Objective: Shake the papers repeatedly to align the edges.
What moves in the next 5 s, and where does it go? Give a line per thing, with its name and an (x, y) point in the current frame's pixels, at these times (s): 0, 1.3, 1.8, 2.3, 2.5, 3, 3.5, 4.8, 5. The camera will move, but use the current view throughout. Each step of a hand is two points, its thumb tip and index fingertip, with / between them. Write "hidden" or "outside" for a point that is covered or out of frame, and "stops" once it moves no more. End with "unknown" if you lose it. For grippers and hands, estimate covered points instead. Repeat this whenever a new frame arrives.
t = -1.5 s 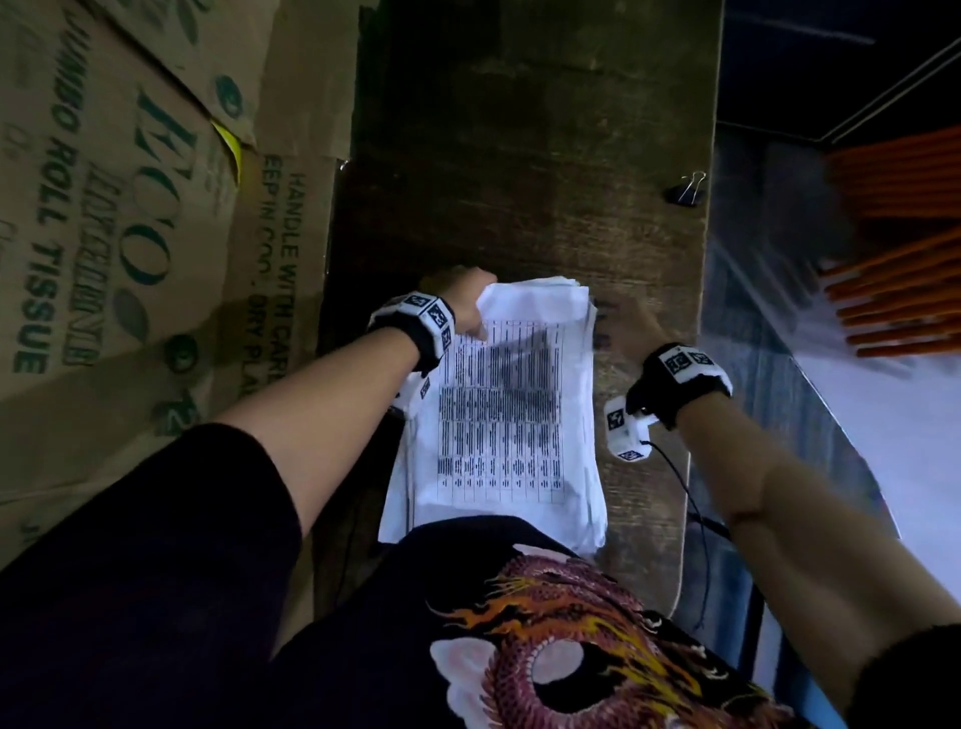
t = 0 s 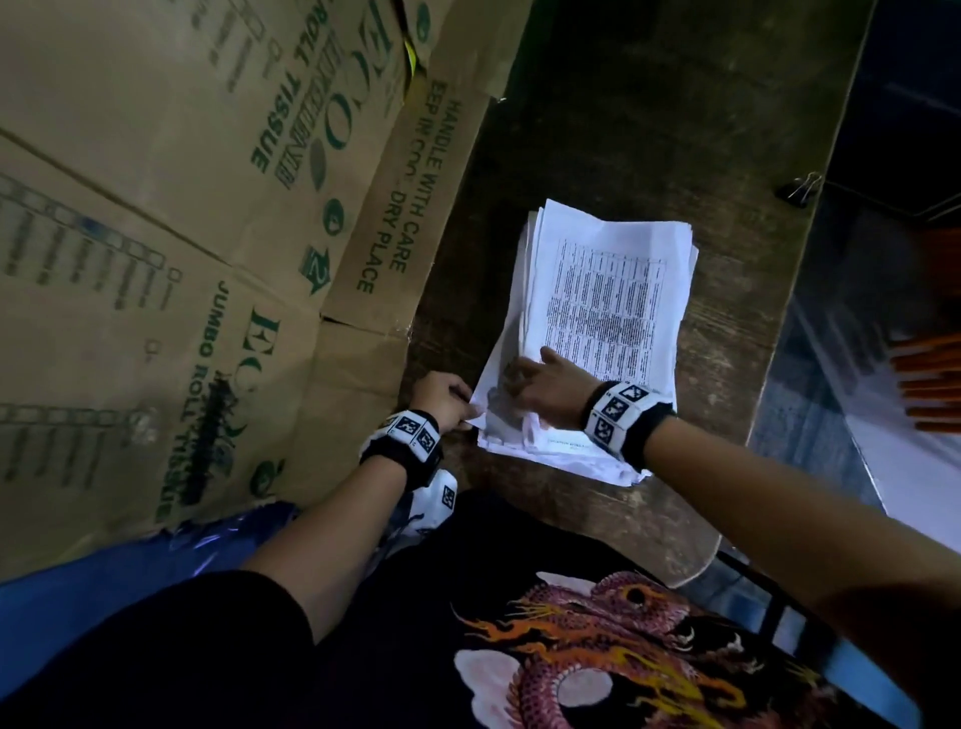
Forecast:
stack of printed papers: (593, 338) (591, 333) (583, 343) (582, 335) (574, 332) (577, 344) (613, 330) (677, 223) (703, 189)
left hand: (482, 414)/(474, 403) (485, 425)/(493, 413) (490, 332)/(476, 313) (554, 289)/(520, 245) (532, 305)/(499, 253) (535, 358)/(480, 337) (564, 368)/(564, 321) (616, 206)/(615, 176) (618, 174)/(607, 131)
right hand: (536, 404)/(516, 406) (496, 409)/(477, 402) (672, 330)/(698, 326) (631, 313)/(671, 316) (645, 326)/(683, 330) (639, 432)/(636, 427) (644, 389)/(672, 376) (747, 269)/(767, 215) (782, 226)/(814, 180)

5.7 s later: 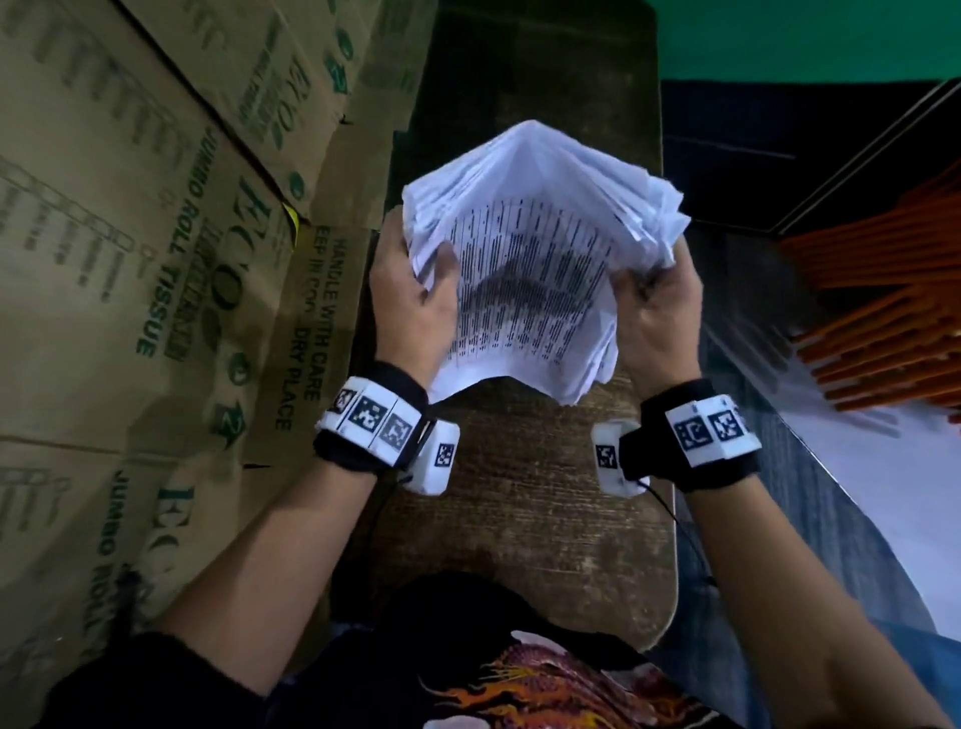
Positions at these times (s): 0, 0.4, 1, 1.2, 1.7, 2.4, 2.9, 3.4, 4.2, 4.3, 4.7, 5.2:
stack of printed papers: (533, 263) (512, 312) (525, 391) (509, 406) (513, 348) (510, 345) (518, 296) (512, 337) (553, 348) (558, 340) (555, 281) (544, 315)
left hand: (443, 244)/(425, 209) (449, 311)/(428, 282) (475, 355)/(467, 332) (437, 366)/(430, 344) (427, 334)/(410, 322) (402, 369)/(399, 341) (400, 304)/(378, 290) (399, 335)/(392, 307) (555, 319)/(548, 260) (527, 290)/(533, 259) (482, 251)/(471, 228) (457, 321)/(447, 273)
right hand: (612, 267)/(627, 223) (579, 310)/(588, 285) (566, 358)/(566, 339) (630, 399)/(646, 385) (605, 374)/(612, 350) (615, 374)/(619, 349) (626, 342)/(632, 322) (637, 352)/(638, 330) (573, 265)/(548, 261) (569, 272)/(546, 241) (658, 257)/(660, 236) (631, 338)/(638, 290)

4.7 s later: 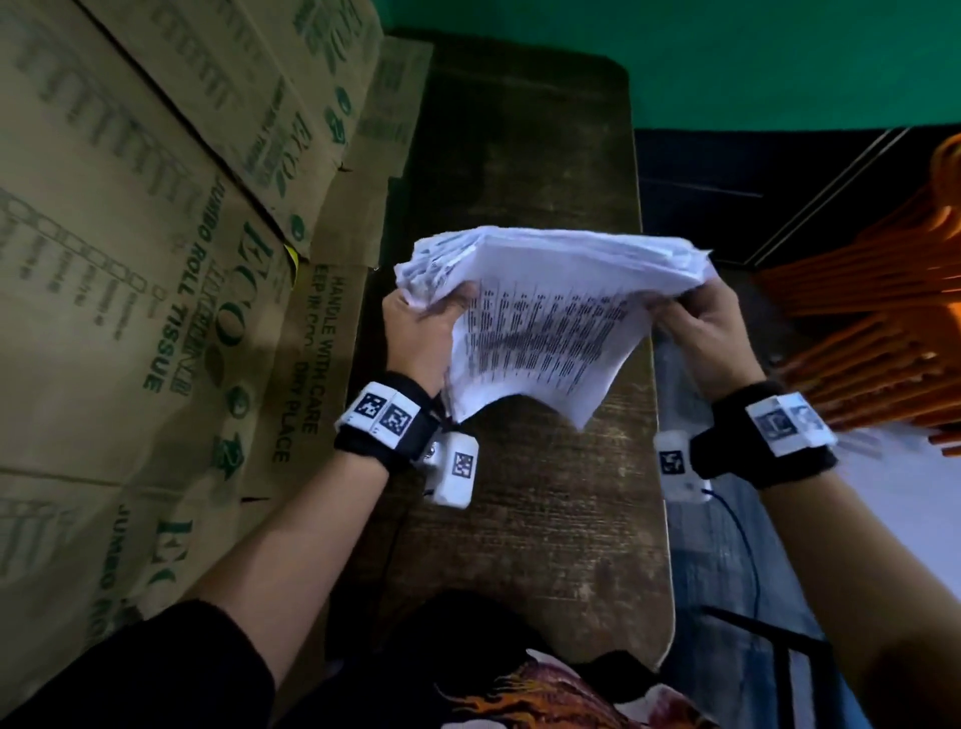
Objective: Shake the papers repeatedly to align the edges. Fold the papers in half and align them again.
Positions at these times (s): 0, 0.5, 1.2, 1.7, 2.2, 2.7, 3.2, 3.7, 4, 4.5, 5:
stack of printed papers: (544, 316) (535, 347) (539, 313) (524, 403) (504, 467) (497, 469) (492, 461) (491, 461) (497, 460) stops
left hand: (476, 289)/(467, 269) (453, 353)/(444, 309) (464, 309)/(443, 284) (458, 378)/(442, 344) (442, 420)/(433, 416) (424, 402)/(428, 399) (434, 398)/(433, 399) (440, 401)/(434, 395) (442, 408)/(448, 405) (452, 401)/(448, 399) (467, 419)/(459, 404)
right hand: (636, 293)/(637, 274) (616, 367)/(621, 323) (612, 324)/(619, 318) (583, 391)/(584, 363) (561, 408)/(565, 365) (458, 382)/(428, 361) (460, 378)/(451, 371) (462, 372)/(445, 366) (469, 378)/(456, 369) (489, 383)/(470, 375) (485, 371)/(473, 357)

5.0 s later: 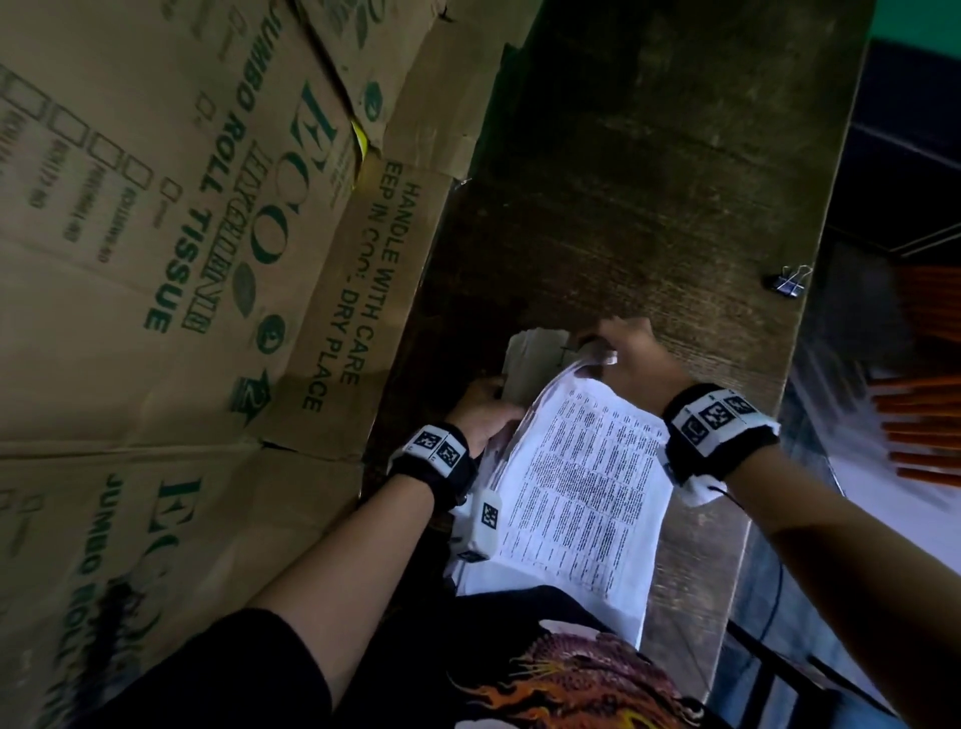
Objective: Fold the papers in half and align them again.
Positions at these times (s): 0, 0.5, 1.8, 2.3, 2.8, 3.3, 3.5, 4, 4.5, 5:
stack of printed papers: (571, 481) (554, 424) (685, 385) (680, 384) (692, 375) (686, 397) (686, 407) (680, 366) (582, 472) (570, 481)
left hand: (539, 419)/(529, 389) (526, 388)/(511, 350) (586, 377)/(596, 348) (606, 389)/(599, 313) (583, 353)/(582, 310) (573, 402)/(574, 343) (589, 393)/(602, 332) (597, 373)/(584, 300) (542, 412)/(526, 368) (518, 431)/(496, 388)
right hand: (579, 370)/(569, 349) (621, 412)/(624, 391) (759, 423)/(781, 405) (773, 432)/(809, 371) (793, 412)/(802, 404) (790, 456)/(802, 401) (783, 457)/(803, 401) (753, 420)/(773, 367) (664, 445)/(696, 409) (664, 415)/(667, 414)

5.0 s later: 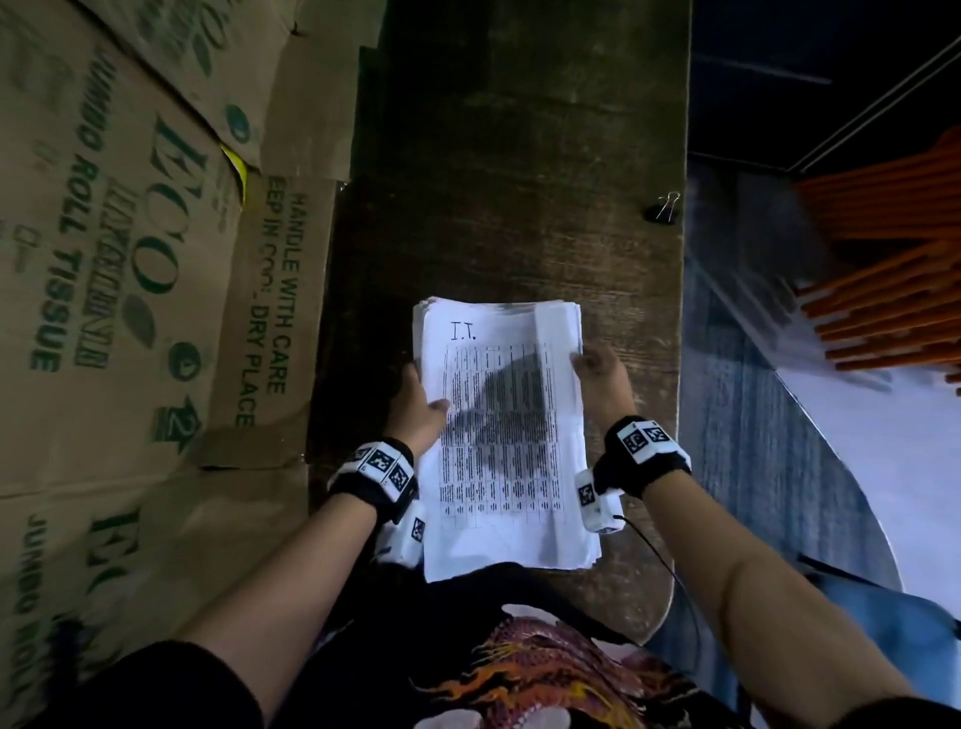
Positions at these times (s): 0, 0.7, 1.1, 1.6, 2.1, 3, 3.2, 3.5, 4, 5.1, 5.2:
stack of printed papers: (503, 433) (504, 430) (507, 429) (507, 429) (506, 427) (508, 426) (508, 422) (501, 426) (504, 436) (545, 325) (558, 292)
left hand: (444, 399)/(418, 365) (543, 322)/(573, 289) (544, 320)/(560, 309) (557, 305)/(557, 310) (552, 304)/(572, 301) (551, 302)/(564, 302) (556, 303)/(570, 276) (401, 354)/(373, 346) (429, 467)/(391, 445) (468, 357)/(461, 335) (465, 340)/(451, 321)
right hand: (573, 352)/(579, 352) (580, 338)/(579, 326) (581, 340)/(579, 319) (575, 333)/(578, 313) (573, 338)/(572, 329) (577, 350)/(568, 337) (579, 327)/(568, 334) (566, 351)/(592, 339) (582, 452)/(619, 446) (598, 373)/(607, 356) (619, 356)/(629, 353)

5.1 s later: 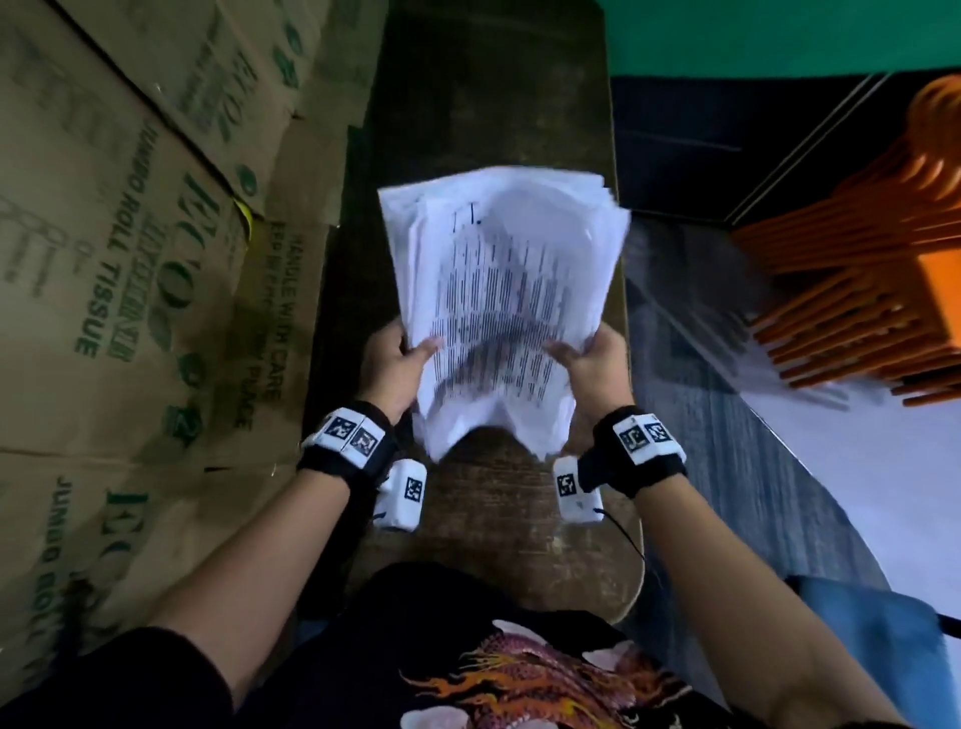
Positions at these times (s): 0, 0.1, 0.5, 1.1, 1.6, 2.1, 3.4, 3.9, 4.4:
stack of printed papers: (500, 308) (505, 274) (502, 308) (501, 308) (488, 295) (492, 296) (502, 319) (515, 325) (481, 340)
left hand: (438, 337)/(433, 321) (433, 314)/(423, 302) (411, 332)/(410, 273) (433, 306)/(418, 256) (444, 290)/(432, 247) (433, 285)/(425, 251) (415, 317)/(410, 303) (411, 356)/(404, 320) (391, 365)/(379, 375)
right hand: (545, 344)/(552, 332) (557, 323)/(566, 323) (584, 334)/(579, 294) (580, 313)/(598, 262) (489, 290)/(492, 185) (580, 287)/(586, 242) (567, 290)/(567, 276) (599, 321)/(604, 299) (575, 360)/(583, 338)

